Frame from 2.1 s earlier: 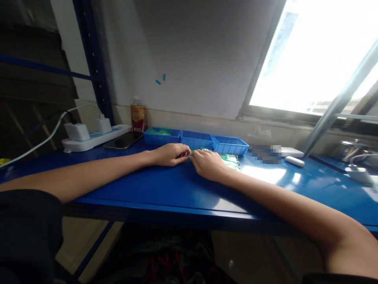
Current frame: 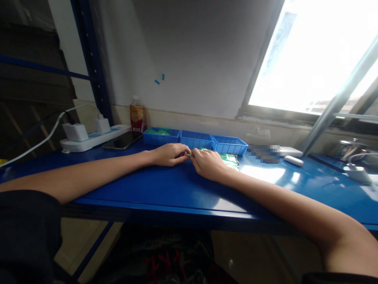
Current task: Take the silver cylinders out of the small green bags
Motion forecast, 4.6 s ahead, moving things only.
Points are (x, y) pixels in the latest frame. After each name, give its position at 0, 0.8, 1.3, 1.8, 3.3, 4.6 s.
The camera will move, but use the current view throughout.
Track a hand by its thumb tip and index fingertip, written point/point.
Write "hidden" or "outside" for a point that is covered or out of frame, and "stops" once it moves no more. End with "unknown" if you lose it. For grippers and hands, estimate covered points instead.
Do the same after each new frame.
silver cylinder: (190, 155) (190, 155) (190, 156) (191, 156) (192, 153) (202, 140)
right hand: (191, 158)/(194, 157) (190, 160)/(194, 160) (190, 160)/(193, 161) (190, 159)/(194, 162) (192, 157)/(195, 157) (204, 141)/(205, 140)

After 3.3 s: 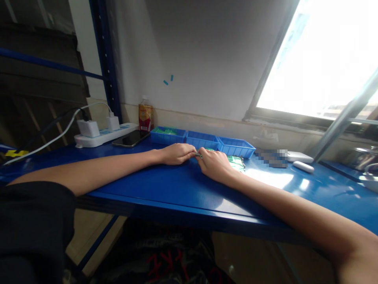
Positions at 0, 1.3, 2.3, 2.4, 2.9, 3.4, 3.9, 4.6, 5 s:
silver cylinder: (197, 153) (208, 140) hidden hidden hidden hidden hidden hidden hidden
right hand: (197, 157)/(200, 157) (209, 142)/(210, 141) (213, 137)/(218, 147) (211, 138)/(217, 149) (196, 158)/(199, 159) (194, 160)/(198, 163) (194, 160)/(197, 155) (197, 158)/(198, 159) (195, 160)/(198, 159)

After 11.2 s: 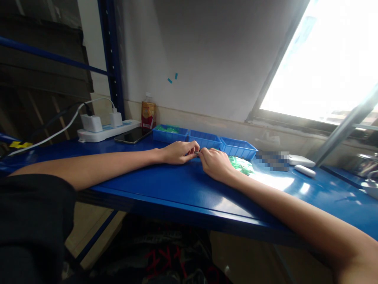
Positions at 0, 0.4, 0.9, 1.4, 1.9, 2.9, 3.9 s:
silver cylinder: (198, 152) (199, 153) (199, 152) (201, 150) (220, 141) hidden hidden
right hand: (200, 154)/(203, 158) (199, 156)/(201, 153) (199, 154)/(203, 156) (203, 151)/(204, 148) (222, 142)/(223, 139) (200, 155)/(202, 151) (198, 155)/(201, 157)

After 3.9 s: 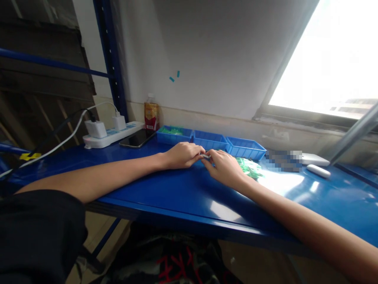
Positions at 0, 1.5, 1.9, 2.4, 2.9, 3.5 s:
left hand: (201, 158)/(202, 155) (204, 157)/(202, 155) (203, 159)/(202, 158) (201, 159)/(197, 163) (200, 164)/(202, 160) (200, 163)/(201, 160)

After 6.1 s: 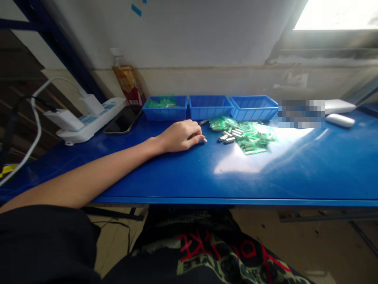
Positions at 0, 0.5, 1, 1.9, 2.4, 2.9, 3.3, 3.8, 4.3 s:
left hand: (202, 139)/(199, 140) (202, 139)/(199, 140) (200, 134)/(201, 132) (201, 137)/(199, 134) (201, 140)/(202, 134) (201, 140)/(202, 135) (200, 137)/(202, 133) (201, 140)/(203, 132) (201, 137)/(201, 135)

